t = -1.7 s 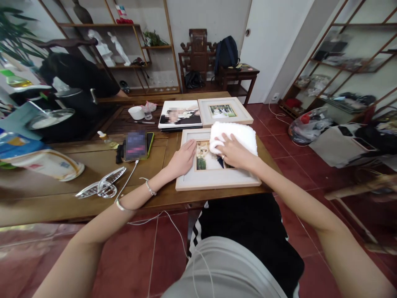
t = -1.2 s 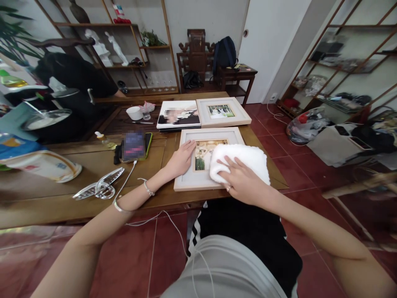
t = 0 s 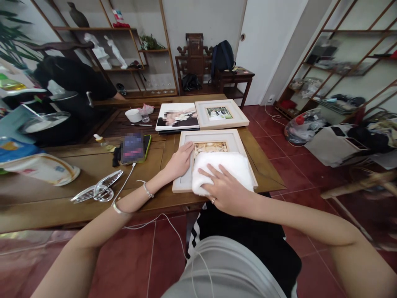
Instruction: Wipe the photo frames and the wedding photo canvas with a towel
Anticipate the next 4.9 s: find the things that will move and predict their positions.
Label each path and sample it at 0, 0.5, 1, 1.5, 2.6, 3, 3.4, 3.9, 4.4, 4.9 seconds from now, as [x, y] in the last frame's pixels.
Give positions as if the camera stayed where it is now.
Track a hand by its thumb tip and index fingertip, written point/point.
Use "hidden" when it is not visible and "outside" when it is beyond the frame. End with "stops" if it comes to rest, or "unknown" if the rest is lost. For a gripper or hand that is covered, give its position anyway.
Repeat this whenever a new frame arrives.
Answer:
white folded towel: [223, 172] [221, 131] [221, 158] [217, 159] [209, 157] [240, 161] [229, 124] [201, 131] [250, 127] [240, 133]
left hand: [189, 155]/[195, 145] [190, 154]/[196, 145] [190, 154]/[196, 145] [191, 155]/[197, 145] [186, 146]/[191, 139] [195, 155]/[196, 147] stops
right hand: [210, 195]/[201, 188] [211, 146]/[204, 139] [212, 176]/[203, 175] [206, 178]/[197, 171] [201, 175]/[193, 173] [247, 180]/[233, 184] [237, 137]/[229, 132] [202, 142]/[196, 142] [253, 133]/[245, 133] [234, 143]/[229, 140]

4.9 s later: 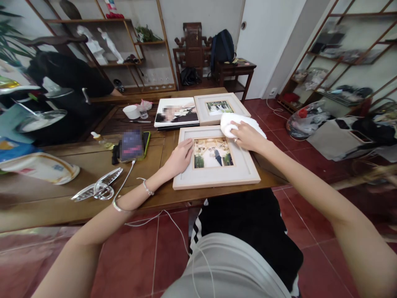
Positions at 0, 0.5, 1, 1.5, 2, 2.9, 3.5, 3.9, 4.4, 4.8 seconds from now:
white folded towel: [242, 127] [254, 166] [237, 127] [243, 142] [246, 160] [247, 159] [237, 131] [231, 133] [237, 166] [227, 134]
right hand: [236, 138]/[230, 136] [245, 185]/[237, 185] [230, 138]/[224, 134] [234, 156]/[227, 154] [237, 177]/[226, 172] [237, 177]/[229, 175] [228, 144]/[222, 137] [223, 148]/[215, 145] [228, 184]/[219, 184] [217, 151]/[211, 144]

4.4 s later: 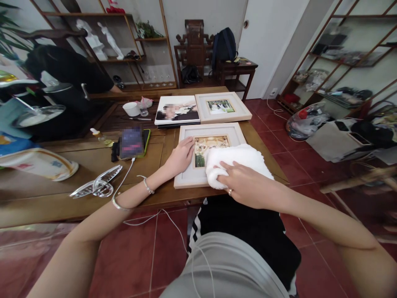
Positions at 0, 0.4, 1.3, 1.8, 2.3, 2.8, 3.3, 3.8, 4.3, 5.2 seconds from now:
white folded towel: [238, 166] [228, 133] [227, 169] [222, 138] [209, 127] [208, 144] [234, 159] [251, 146] [199, 127] [260, 115]
left hand: [194, 148]/[197, 142] [194, 148]/[197, 142] [193, 148]/[197, 140] [194, 148]/[197, 141] [190, 143]/[194, 139] [182, 137]/[186, 133] [191, 144]/[195, 143] [197, 149]/[196, 146] [198, 152]/[197, 143] [197, 152]/[197, 145]
right hand: [229, 184]/[219, 183] [218, 150]/[211, 143] [217, 191]/[207, 186] [210, 156]/[203, 147] [201, 142]/[192, 136] [201, 162]/[192, 160] [228, 182]/[218, 180] [256, 155]/[250, 152] [198, 137]/[193, 136] [256, 120]/[248, 117]

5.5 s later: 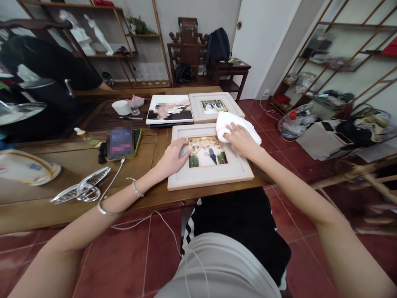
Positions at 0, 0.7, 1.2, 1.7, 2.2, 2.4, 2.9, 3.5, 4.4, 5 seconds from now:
white folded towel: [237, 128] [238, 151] [229, 128] [240, 164] [229, 128] [227, 125] [229, 149] [230, 153] [235, 162] [231, 155]
left hand: [190, 151]/[190, 145] [190, 152]/[190, 144] [189, 149]/[190, 145] [189, 150]/[189, 140] [190, 152]/[191, 140] [190, 152]/[190, 140] [186, 152]/[186, 141] [184, 152]/[185, 141] [182, 148]/[185, 139] [182, 149]/[186, 140]
right hand: [232, 139]/[225, 138] [231, 168]/[221, 160] [221, 141]/[216, 136] [231, 182]/[220, 177] [226, 141]/[217, 134] [224, 135]/[216, 130] [227, 168]/[216, 164] [232, 169]/[220, 166] [231, 182]/[219, 178] [224, 172]/[215, 168]

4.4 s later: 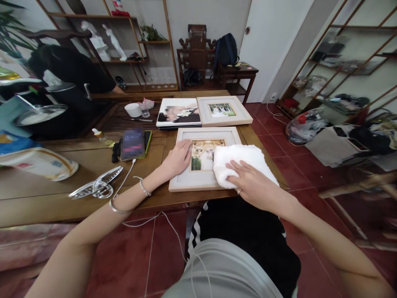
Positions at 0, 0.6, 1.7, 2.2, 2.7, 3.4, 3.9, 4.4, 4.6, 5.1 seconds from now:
white folded towel: [244, 166] [239, 159] [239, 151] [239, 153] [233, 140] [234, 143] [228, 143] [224, 168] [226, 144] [220, 145]
right hand: [239, 186]/[227, 181] [232, 176]/[222, 171] [230, 167]/[221, 162] [232, 167]/[222, 161] [225, 154]/[216, 150] [225, 158]/[216, 152] [220, 159]/[210, 155] [218, 189]/[204, 183] [218, 161]/[209, 154] [212, 162]/[202, 158]

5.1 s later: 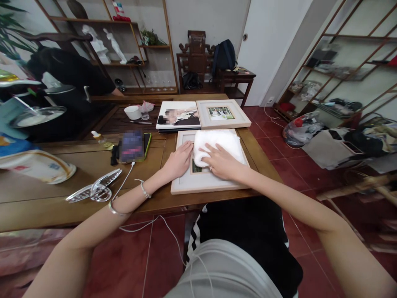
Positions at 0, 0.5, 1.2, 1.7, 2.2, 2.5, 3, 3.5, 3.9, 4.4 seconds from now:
white folded towel: [219, 148] [226, 157] [208, 149] [214, 168] [246, 157] [238, 119] [208, 131] [250, 127] [236, 135] [246, 161]
left hand: [191, 153]/[195, 145] [192, 153]/[195, 146] [191, 147]/[191, 135] [193, 148]/[196, 147] [195, 155]/[196, 147] [197, 159]/[196, 148] [197, 156]/[198, 147] [196, 156]/[196, 146] stops
right hand: [211, 164]/[201, 161] [220, 173]/[209, 167] [199, 168]/[187, 164] [207, 189]/[197, 188] [254, 170]/[246, 169] [234, 125]/[235, 113] [211, 145]/[199, 142] [251, 132]/[239, 127] [234, 148]/[222, 145] [239, 177]/[226, 173]

